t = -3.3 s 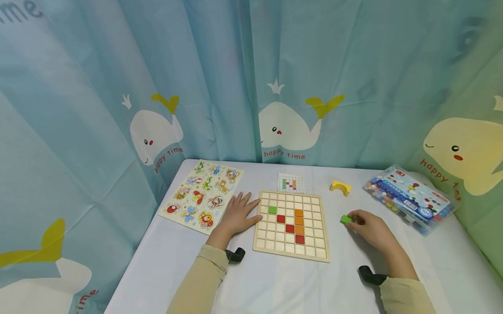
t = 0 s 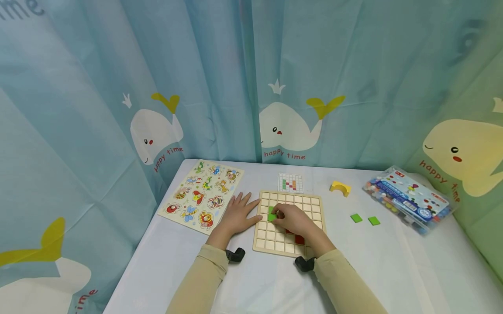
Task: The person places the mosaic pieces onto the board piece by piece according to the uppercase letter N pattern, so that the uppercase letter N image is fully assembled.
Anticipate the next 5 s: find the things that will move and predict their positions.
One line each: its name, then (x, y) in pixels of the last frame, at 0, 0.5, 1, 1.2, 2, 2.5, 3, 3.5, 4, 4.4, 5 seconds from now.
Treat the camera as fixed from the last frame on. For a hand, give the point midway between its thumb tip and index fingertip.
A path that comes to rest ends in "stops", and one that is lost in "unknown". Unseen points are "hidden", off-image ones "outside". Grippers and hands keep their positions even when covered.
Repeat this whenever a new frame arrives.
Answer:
right hand: (281, 219) (281, 219) (281, 218) (283, 216) (315, 208) (344, 207) (366, 213) (370, 217) stops

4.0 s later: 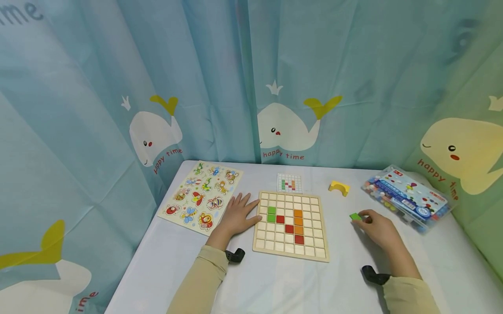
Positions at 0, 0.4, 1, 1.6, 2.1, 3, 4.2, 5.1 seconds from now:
green square mosaic tile: (354, 217) (354, 217) (355, 216) (349, 214) (337, 211) (310, 209) (278, 219) (271, 225)
right hand: (367, 218) (367, 219) (368, 218) (362, 216) (348, 212) (321, 210) (289, 220) (281, 226)

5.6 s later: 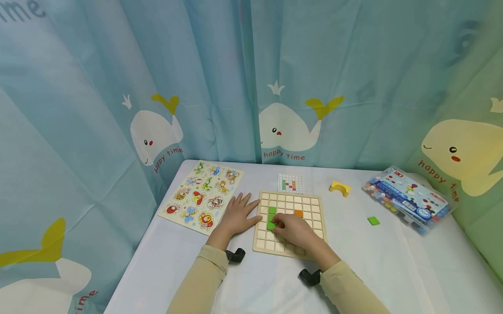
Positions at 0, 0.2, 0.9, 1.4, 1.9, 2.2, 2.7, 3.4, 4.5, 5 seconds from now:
right hand: (281, 227) (281, 227) (281, 227) (292, 222) (320, 212) (335, 210) (362, 210) (380, 212) (381, 220) (382, 220)

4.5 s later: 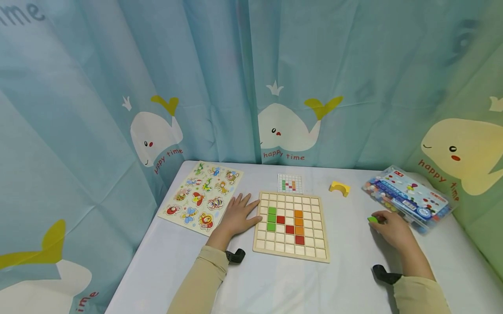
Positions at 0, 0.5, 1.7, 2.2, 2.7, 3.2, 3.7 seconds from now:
green square mosaic tile: (373, 220) (372, 220) (335, 210) (304, 214) (288, 222) (274, 232) hidden
right hand: (382, 220) (382, 220) (344, 210) (314, 215) (298, 224) (285, 234) unknown

